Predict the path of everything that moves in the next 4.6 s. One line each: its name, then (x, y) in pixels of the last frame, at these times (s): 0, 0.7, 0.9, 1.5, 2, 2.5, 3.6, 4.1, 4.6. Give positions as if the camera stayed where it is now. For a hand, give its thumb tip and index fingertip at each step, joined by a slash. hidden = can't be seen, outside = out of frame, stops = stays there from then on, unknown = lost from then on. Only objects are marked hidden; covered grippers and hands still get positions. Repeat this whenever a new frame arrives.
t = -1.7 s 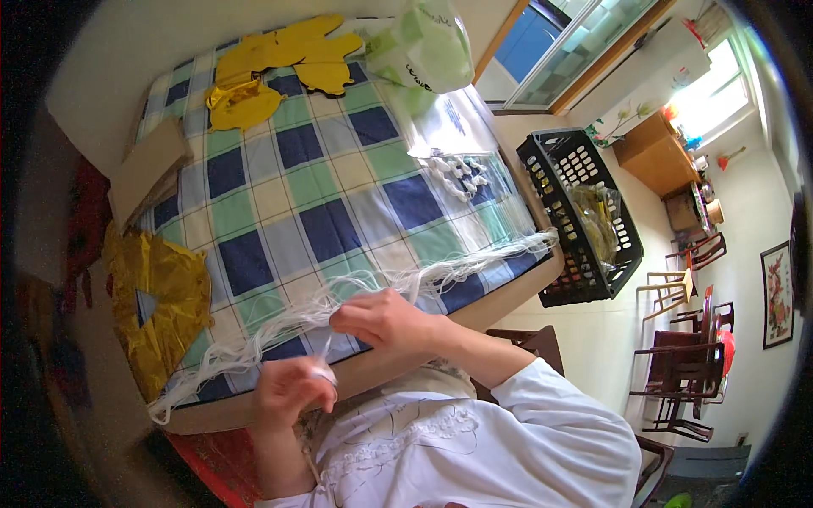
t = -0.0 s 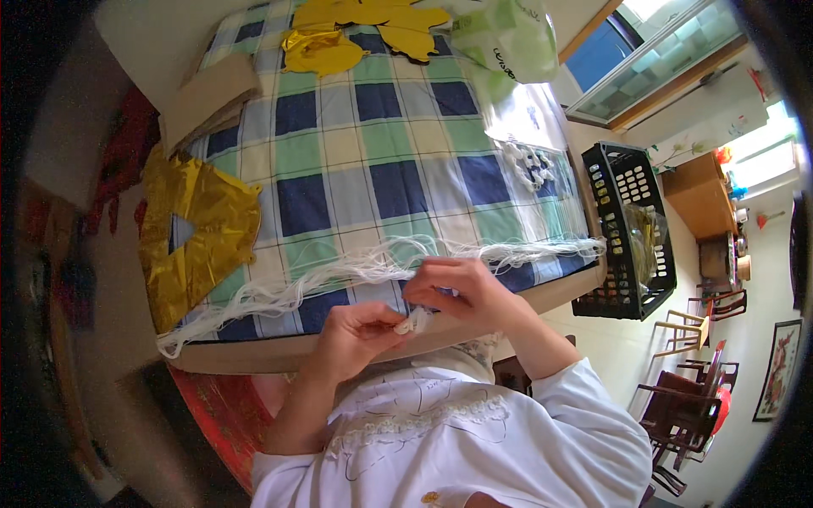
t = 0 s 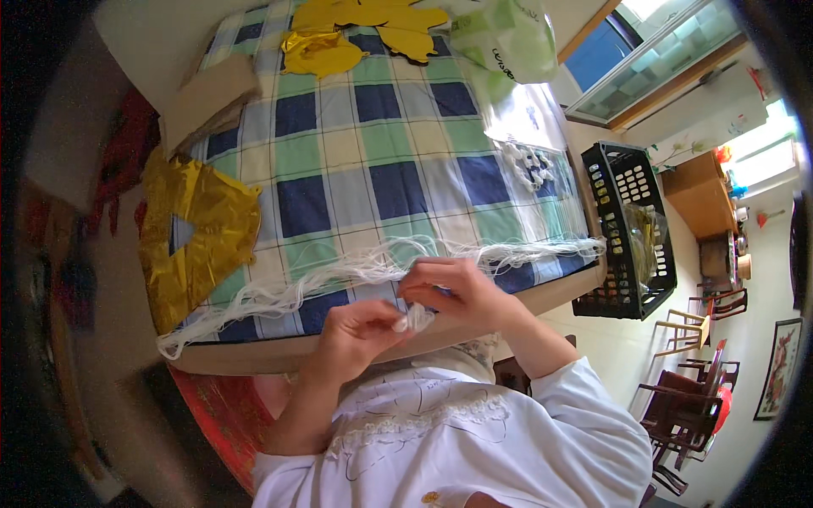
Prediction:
white string: (412, 319) (411, 311) (386, 283) (392, 280) (408, 287) (486, 239) hidden hidden hidden
white string: hidden hidden hidden hidden hidden hidden hidden (385, 252) (329, 230)
left hand: (400, 324)/(398, 315) (404, 313)/(405, 303) (384, 289)/(384, 282) (385, 283)/(382, 279) (409, 295)/(402, 294) (401, 288)/(406, 272) (418, 275)/(421, 266) (364, 261)/(363, 247) (315, 236)/(309, 236)
right hand: (414, 301)/(406, 297) (406, 297)/(397, 284) (406, 307)/(399, 299) (409, 311)/(402, 298) (406, 276)/(399, 272) (468, 230)/(470, 224) (484, 244)/(483, 239) (505, 251)/(508, 249) (408, 258)/(405, 227)

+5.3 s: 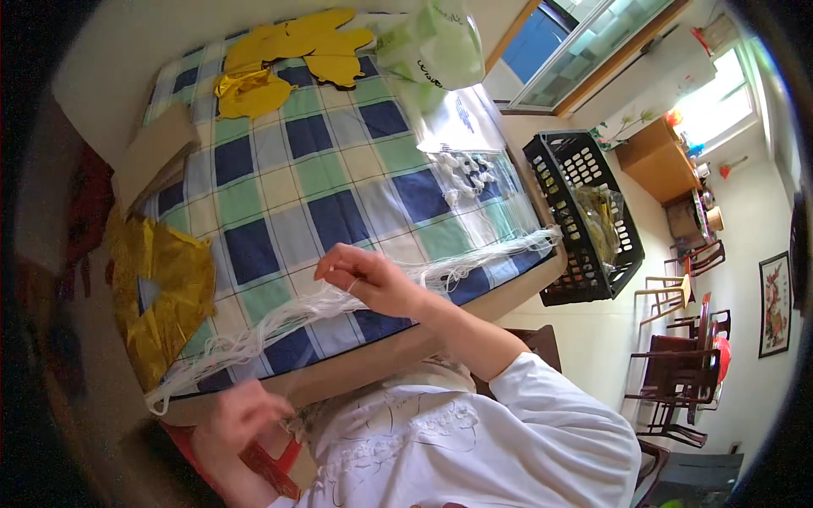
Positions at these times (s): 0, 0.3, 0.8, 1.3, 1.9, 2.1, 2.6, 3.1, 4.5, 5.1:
white string: (324, 340) (290, 337) (320, 328) (292, 301) (257, 347) (303, 327) (306, 312) (344, 341) (335, 320) (333, 324)
left hand: (248, 411)/(257, 393) (194, 332)/(205, 314) (303, 317)/(316, 325) (301, 309)/(312, 309) (239, 356)/(252, 357) (299, 340)/(319, 331) (318, 329)/(325, 321) (334, 341)/(348, 338) (333, 329)/(345, 329) (316, 324)/(337, 316)
right hand: (323, 288)/(317, 283) (341, 343)/(329, 336) (345, 334)/(340, 328) (345, 335)/(341, 328) (377, 280)/(358, 258) (328, 343)/(305, 329) (356, 368)/(342, 352) (349, 336)/(352, 316) (355, 323)/(338, 305) (353, 321)/(340, 305)

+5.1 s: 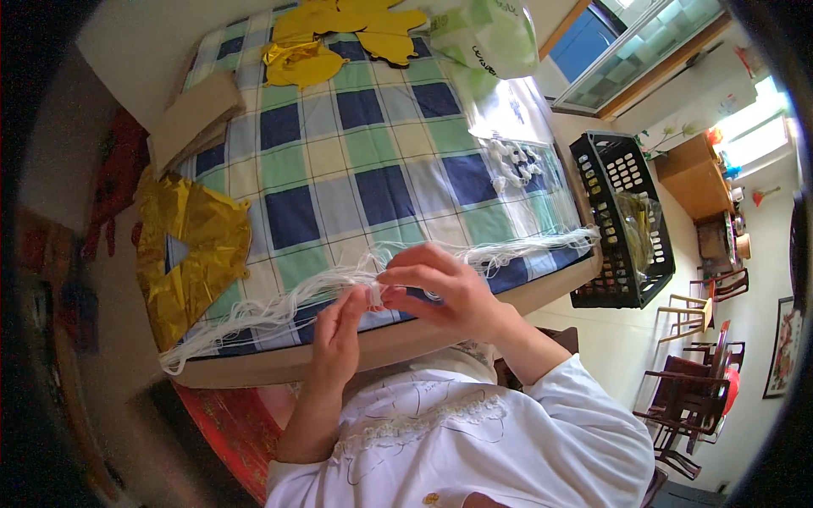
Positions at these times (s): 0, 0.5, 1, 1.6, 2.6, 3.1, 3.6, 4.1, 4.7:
white string: (375, 296) (386, 307) (382, 309) (404, 322) (405, 293) (408, 282) (405, 273) (466, 251) (482, 160)
left hand: (356, 294)/(378, 289) (376, 298)/(381, 326) (372, 288)/(384, 322) (312, 277)/(325, 270) (394, 296)/(395, 284) (405, 288)/(404, 282) (398, 275)/(397, 270) (412, 268)/(407, 256) (373, 283)/(374, 276)
right hand: (396, 295)/(386, 277) (399, 338)/(399, 324) (404, 337)/(396, 317) (421, 331)/(414, 317) (410, 303)/(404, 301) (425, 294)/(421, 287) (424, 287)/(419, 278) (450, 245)/(446, 238) (502, 168)/(490, 155)

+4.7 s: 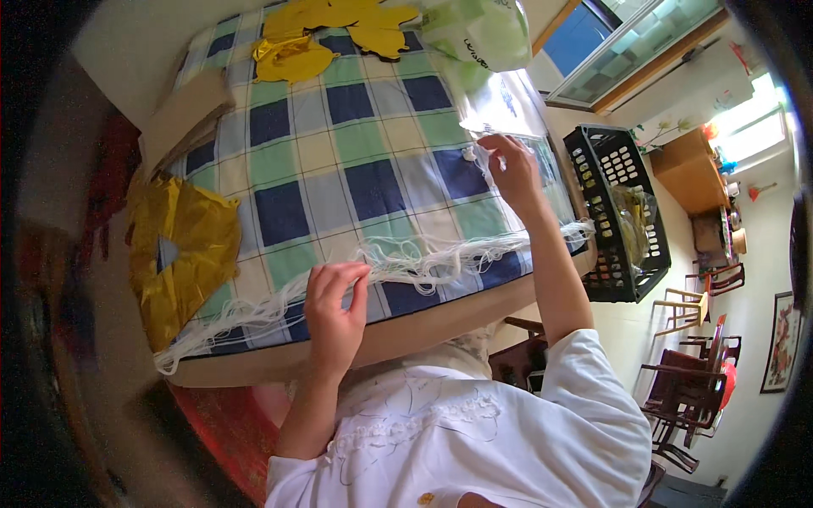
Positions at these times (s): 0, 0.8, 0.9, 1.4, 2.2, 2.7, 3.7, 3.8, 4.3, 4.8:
white string: (371, 264) (422, 218) (431, 212) (340, 329) (371, 316) (373, 328) (373, 334) (326, 298) (355, 325) (387, 325)
left hand: (363, 280)/(363, 273) (407, 218)/(411, 212) (417, 225)/(423, 218) (289, 356)/(294, 364) (362, 321)/(367, 328) (356, 330)/(363, 341) (355, 324)/(365, 327) (344, 306)/(352, 299) (350, 332)/(358, 316) (367, 321)/(379, 308)
right hand: (492, 162)/(480, 148) (390, 259)/(401, 204) (380, 259)/(388, 202) (379, 277)/(362, 268) (386, 316)/(381, 303) (389, 324)/(382, 309) (384, 314)/(383, 299) (382, 325)/(377, 312) (384, 310)/(380, 301) (399, 307)/(390, 290)

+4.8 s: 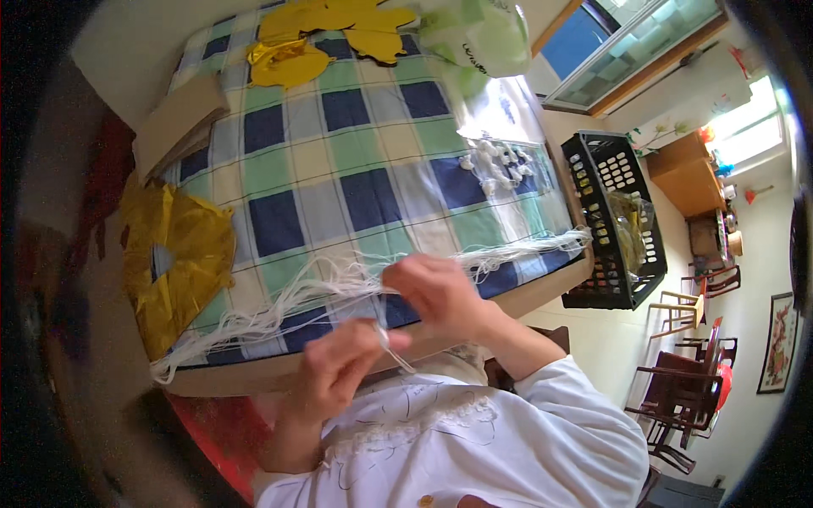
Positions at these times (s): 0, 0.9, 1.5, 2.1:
white string: (384, 338) (366, 321) (371, 332) (396, 318)
left hand: (364, 333)/(375, 321) (360, 319)/(364, 317) (363, 308)/(367, 323) (381, 312)/(384, 305)
right hand: (396, 319)/(387, 303) (382, 333)/(374, 321) (384, 343)/(381, 333) (408, 310)/(401, 303)

